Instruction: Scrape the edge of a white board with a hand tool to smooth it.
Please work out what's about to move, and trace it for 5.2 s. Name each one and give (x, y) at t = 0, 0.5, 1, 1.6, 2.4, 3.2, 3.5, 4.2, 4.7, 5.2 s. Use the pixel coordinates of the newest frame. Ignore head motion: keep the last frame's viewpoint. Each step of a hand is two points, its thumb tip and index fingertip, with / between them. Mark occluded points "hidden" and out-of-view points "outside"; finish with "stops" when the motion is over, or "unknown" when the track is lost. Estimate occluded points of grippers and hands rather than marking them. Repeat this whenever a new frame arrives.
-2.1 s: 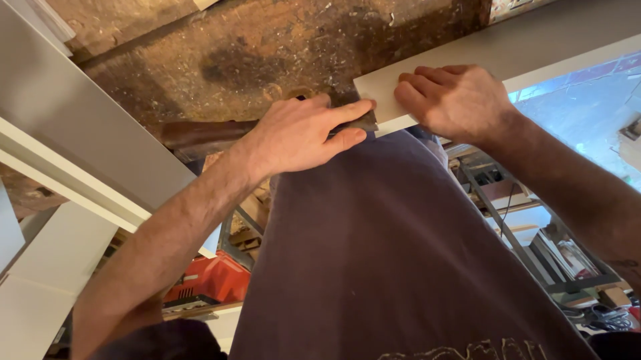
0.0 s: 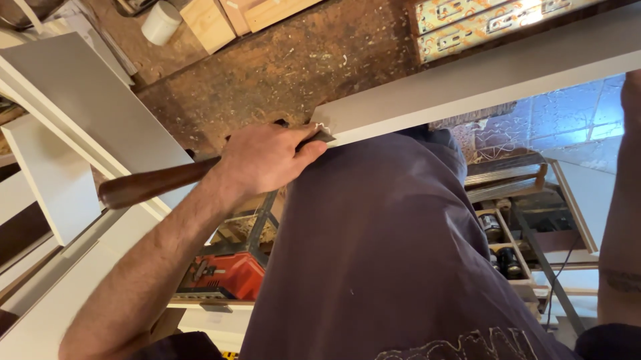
wooden-handled chisel: (218, 165) (301, 144) (514, 72) (593, 32) (590, 17) (308, 172) (224, 206) (185, 256) (203, 242) (205, 231)
long white board: hidden hidden (635, 47) (605, 66) (614, 63) (506, 67) (452, 85) (344, 139) (276, 172) (275, 183)
left hand: (322, 144)/(318, 134) (431, 115)/(403, 122) outside/(615, 79) outside outside (435, 64)/(383, 82) (232, 172)/(254, 158) (172, 254)/(177, 217) (194, 238)/(186, 213) (196, 228)/(191, 200)

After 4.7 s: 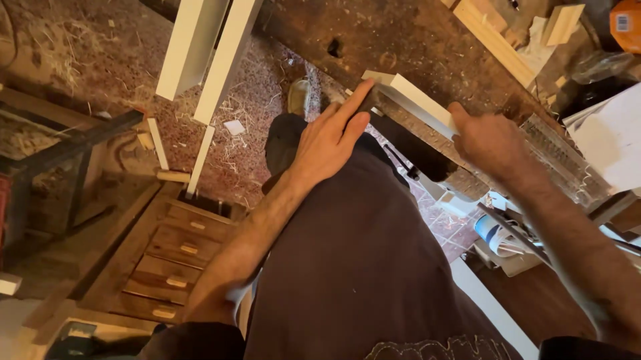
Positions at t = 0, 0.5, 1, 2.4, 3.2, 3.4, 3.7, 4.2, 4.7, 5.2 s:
wooden-handled chisel: (335, 125) (358, 118) (369, 113) (409, 48) (424, 34) (421, 48) (446, 45) (509, 54) (575, 78) (612, 123)
long white board: (456, 130) (469, 138) (474, 137) (543, 143) (563, 127) (562, 131) (589, 140) (524, 167) (552, 173) (561, 182)
left hand: (363, 113)/(369, 78) (382, 106)/(387, 72) (391, 99)/(389, 67) (467, 91)/(466, 95) (488, 94)/(473, 89) (492, 105)/(470, 93) (511, 105)/(478, 99) (536, 115)/(500, 106) (577, 127)/(530, 118) (604, 167)/(562, 154)
right hand: (456, 139)/(455, 111) (416, 111)/(426, 94) (412, 101)/(422, 91) (474, 133)/(472, 114) (494, 104)/(490, 105) (495, 108)/(492, 113) (514, 112)/(508, 96) (557, 186)/(590, 181) (582, 176)/(609, 175) (578, 182)/(592, 183)

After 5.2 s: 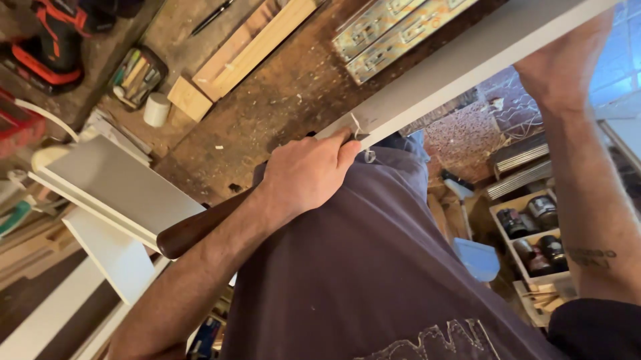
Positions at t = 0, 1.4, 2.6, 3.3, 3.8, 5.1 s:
wooden-handled chisel: (255, 196) (441, 61) (267, 309) outside (295, 346) (286, 336)
long white board: (466, 65) (484, 62) (382, 134) (58, 193) (131, 262) (132, 273)
left hand: (356, 143)/(349, 137) outside/(578, 14) (263, 282)/(264, 260) (252, 353)/(254, 336) (282, 336)/(282, 324) (270, 329)/(273, 314)
right hand: (507, 14)/outside outside (377, 146)/(346, 136) (100, 175)/(97, 163) (139, 273)/(141, 268) (113, 266)/(103, 263)

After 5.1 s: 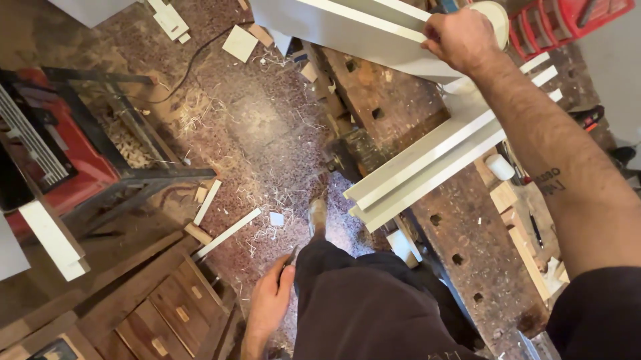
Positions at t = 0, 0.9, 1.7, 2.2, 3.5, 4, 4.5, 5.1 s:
wooden-handled chisel: (268, 292) (278, 285) (272, 280) (269, 286) (351, 294) (496, 329) (507, 305) (502, 282)
long white board: (366, 30) (364, 31) (381, 44) (380, 54) hidden hidden hidden hidden
long white board: (446, 128) (446, 128) (446, 128) (446, 128) hidden (557, 355) (539, 342) (550, 329)
left hand: (289, 269)/(289, 256) (296, 264)/(294, 253) (291, 262)/(289, 251) (285, 265)/(285, 251) (357, 290)/(369, 267) (514, 332)/(495, 299) (522, 304)/(518, 283) (520, 284)/(523, 262)
right hand: (422, 43)/(434, 35) (410, 40)/(420, 37) (446, 48)/(454, 39) (431, 74)/(441, 62) unknown

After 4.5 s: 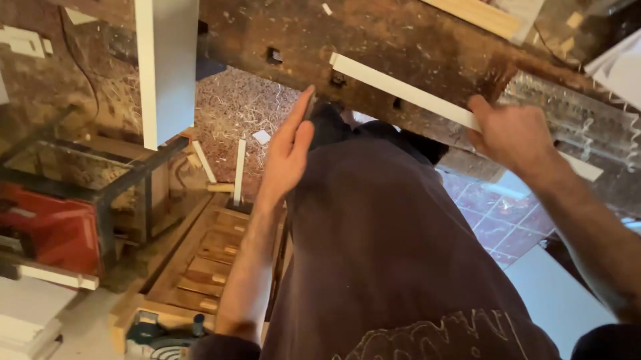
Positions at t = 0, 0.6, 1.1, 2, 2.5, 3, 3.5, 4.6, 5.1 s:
wooden-handled chisel: (295, 135) (291, 107) (300, 100) (293, 70) (290, 4) outside outside outside (395, 15)
long white board: (466, 118) (432, 106) (440, 103) (447, 96) (513, 93) (520, 92) (525, 93) hidden hidden
left hand: (309, 122)/(310, 92) (312, 92)/(311, 55) (319, 81)/(319, 51) (315, 51)/(319, 35) (368, 35)/(381, 40) (384, 37)/(397, 45) (401, 46)/(398, 48) (452, 68)/(428, 67) (467, 78)/(435, 77)
right hand: (468, 135)/(482, 116) (369, 93)/(370, 68) (370, 94)/(377, 70) (361, 87)/(367, 65) (408, 87)/(416, 80) (424, 84)/(420, 74) (433, 76)/(425, 70) unknown

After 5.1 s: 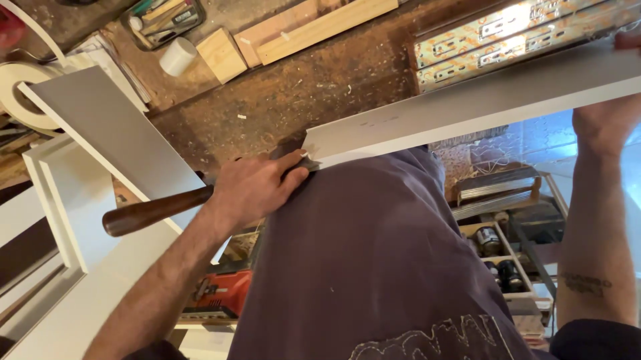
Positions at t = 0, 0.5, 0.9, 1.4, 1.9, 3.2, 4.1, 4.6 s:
wooden-handled chisel: (212, 193) (278, 174) (392, 135) (537, 87) (572, 73) (321, 196) (321, 193) (321, 190)
long white board: hidden (504, 102) (542, 94) (557, 93) (565, 112) (402, 146) (397, 139) (402, 129)
left hand: (306, 169)/(305, 157) (386, 148)/(374, 139) (521, 116)/(485, 121) outside/(623, 88) outside (385, 165)/(352, 136) (382, 160)/(351, 130) (386, 153)/(353, 124)

